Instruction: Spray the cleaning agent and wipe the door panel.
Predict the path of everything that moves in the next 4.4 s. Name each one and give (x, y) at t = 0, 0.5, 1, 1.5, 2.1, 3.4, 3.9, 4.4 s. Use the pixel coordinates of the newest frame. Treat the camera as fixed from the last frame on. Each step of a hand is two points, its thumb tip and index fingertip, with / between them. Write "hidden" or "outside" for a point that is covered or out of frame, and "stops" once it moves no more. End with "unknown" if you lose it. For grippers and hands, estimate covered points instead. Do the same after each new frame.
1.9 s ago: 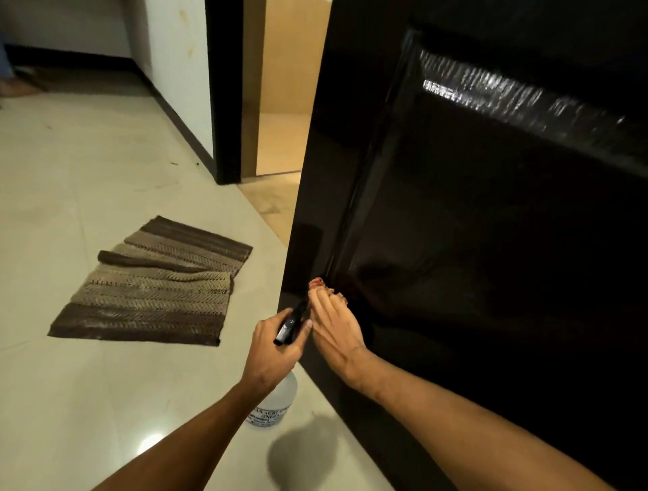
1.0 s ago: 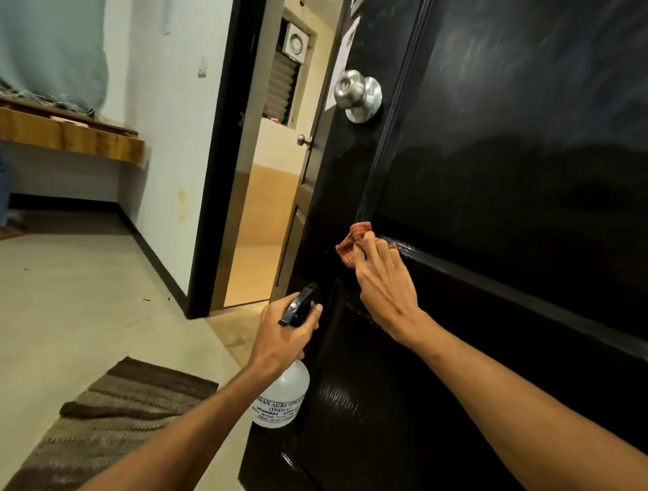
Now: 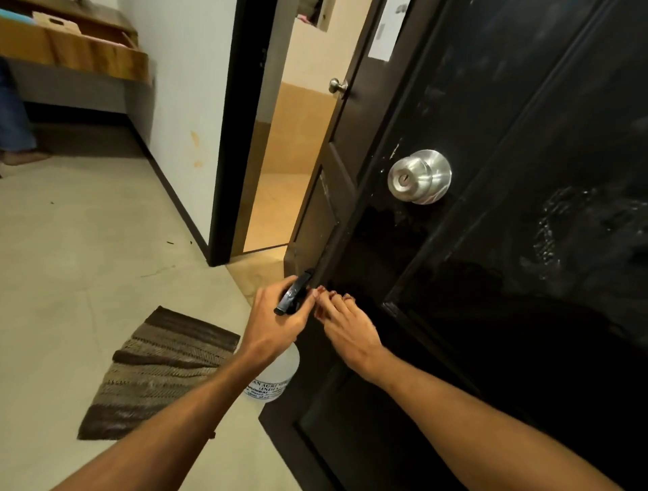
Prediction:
white spray bottle with black trigger: (274, 353) (331, 355) (443, 361) (473, 353) (426, 269) outside outside outside
red checked cloth: (322, 297) (426, 268) (527, 285) outside (482, 245) outside outside outside
left hand: (319, 291)/(312, 287) (376, 290)/(371, 299) (490, 285)/(488, 294) (525, 267)/(521, 277) (492, 216)/(497, 211) outside outside outside
right hand: (341, 328)/(326, 300) (460, 315)/(443, 277) (581, 332)/(542, 289) outside (522, 288)/(496, 251) outside outside outside

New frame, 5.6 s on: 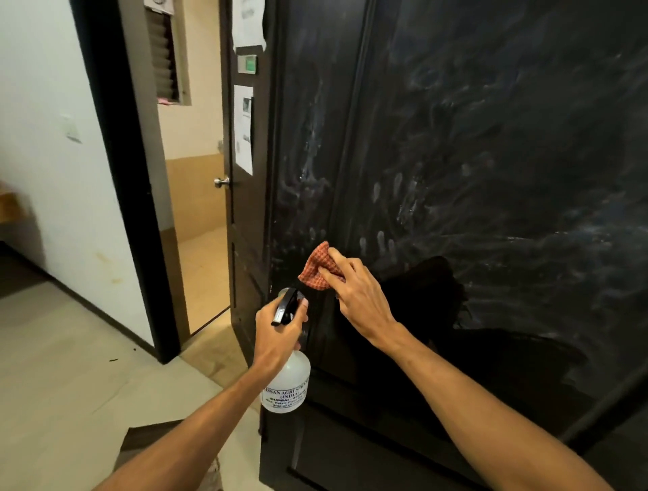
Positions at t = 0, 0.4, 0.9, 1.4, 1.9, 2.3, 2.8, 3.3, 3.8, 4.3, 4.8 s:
white spray bottle with black trigger: (286, 362) (256, 353) (231, 314) (245, 284) (243, 261) (237, 240) (257, 199) (253, 162) (254, 116) (262, 54) outside
red checked cloth: (319, 266) (289, 252) (279, 207) (303, 149) (280, 179) (283, 113) (292, 107) (291, 98) outside outside outside
left hand: (304, 302)/(304, 306) (277, 297)/(273, 304) (261, 264)/(259, 269) (274, 228)/(271, 245) (272, 201)/(272, 207) (263, 178)/(264, 189) (284, 126)/(287, 138) (281, 79)/(286, 85) (286, 22)/(288, 39) outside outside
right hand: (346, 290)/(326, 267) (318, 269)/(299, 254) (310, 232)/(291, 210) (338, 175)/(316, 146) (312, 203)/(290, 183) (320, 145)/(296, 120) (329, 141)/(301, 113) (326, 122)/(298, 104) (330, 27)/outside outside outside

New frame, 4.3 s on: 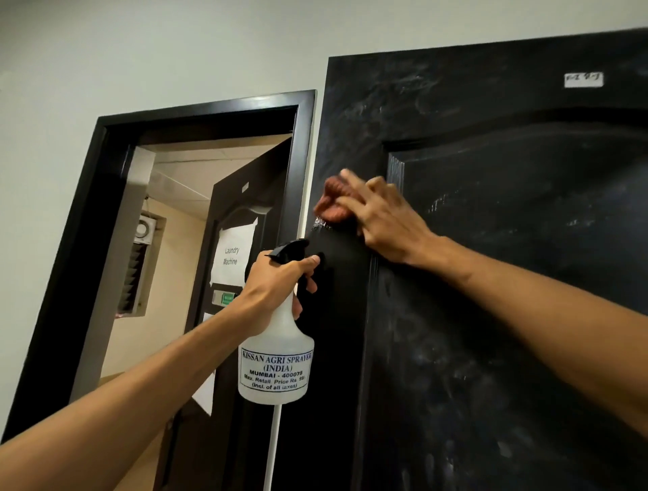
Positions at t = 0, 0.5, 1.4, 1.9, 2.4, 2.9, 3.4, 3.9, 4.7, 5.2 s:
white spray bottle with black trigger: (277, 334) (276, 267) (278, 161) (280, 192) (357, 169) (374, 131) (353, 118) (317, 163) (238, 247) (253, 281)
red checked cloth: (335, 198) (346, 137) (326, 60) (323, 138) (476, 65) (486, 40) (500, 24) (366, 107) (299, 220) (326, 263)
left hand: (315, 256)/(309, 274) (315, 200)/(311, 218) (311, 109)/(305, 119) (319, 139)/(316, 150) (400, 117)/(393, 129) (416, 82)/(409, 94) (397, 66)/(391, 80) (358, 115)/(353, 127) (295, 196)/(285, 209) (307, 221)/(301, 236)
right hand: (365, 220)/(342, 194) (365, 159)/(350, 139) (350, 76)/(330, 62) (343, 154)/(316, 147) (494, 93)/(477, 72) (481, 76)/(482, 59) (502, 55)/(501, 27) (387, 124)/(369, 105) (335, 232)/(311, 217) (367, 282)/(339, 266)

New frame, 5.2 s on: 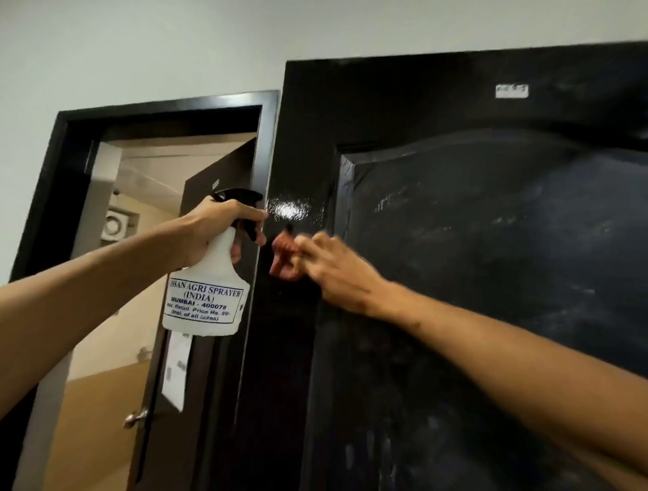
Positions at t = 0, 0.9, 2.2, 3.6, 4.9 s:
white spray bottle with black trigger: (213, 273) (455, 131) (558, 128) outside outside
red checked cloth: (287, 256) (574, 51) outside outside outside
left hand: (265, 217)/(259, 232) (504, 80)/(500, 91) (629, 76)/(623, 89) outside outside
right hand: (325, 273)/(299, 259) (580, 83)/(574, 59) outside outside outside

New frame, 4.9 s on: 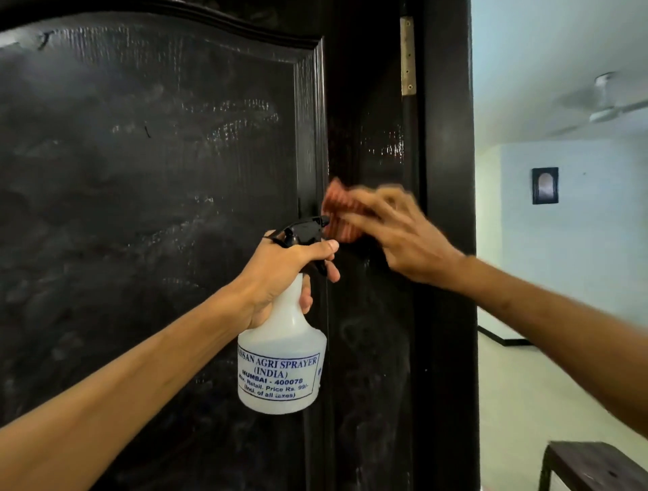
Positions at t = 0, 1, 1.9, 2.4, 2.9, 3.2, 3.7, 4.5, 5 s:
white spray bottle with black trigger: (285, 329) (286, 466) outside outside outside outside outside outside outside
red checked cloth: (341, 212) (354, 265) (346, 434) (350, 392) (348, 450) outside outside outside outside
left hand: (335, 246)/(332, 260) (341, 368)/(336, 390) outside outside outside outside outside outside outside
right hand: (383, 232)/(345, 207) (397, 283)/(365, 258) (395, 440)/(358, 427) (394, 419)/(362, 389) (395, 472)/(362, 450) outside outside outside outside

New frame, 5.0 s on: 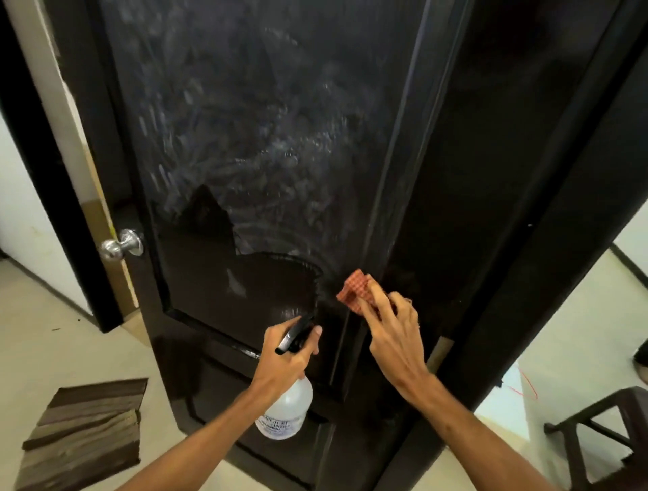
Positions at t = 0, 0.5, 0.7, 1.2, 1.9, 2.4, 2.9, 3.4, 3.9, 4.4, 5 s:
white spray bottle with black trigger: (286, 390) (244, 297) (238, 257) (203, 182) (150, 50) outside outside outside outside outside outside
red checked cloth: (355, 292) (329, 215) (358, 119) (292, 82) outside outside outside outside outside outside outside
left hand: (319, 329)/(315, 342) (291, 241)/(285, 251) (283, 196)/(281, 207) (243, 107)/(240, 130) outside outside outside outside outside outside outside
right hand: (389, 325)/(367, 293) (354, 248)/(339, 211) (367, 169)/(366, 114) (312, 132)/(302, 77) outside outside outside outside outside outside outside

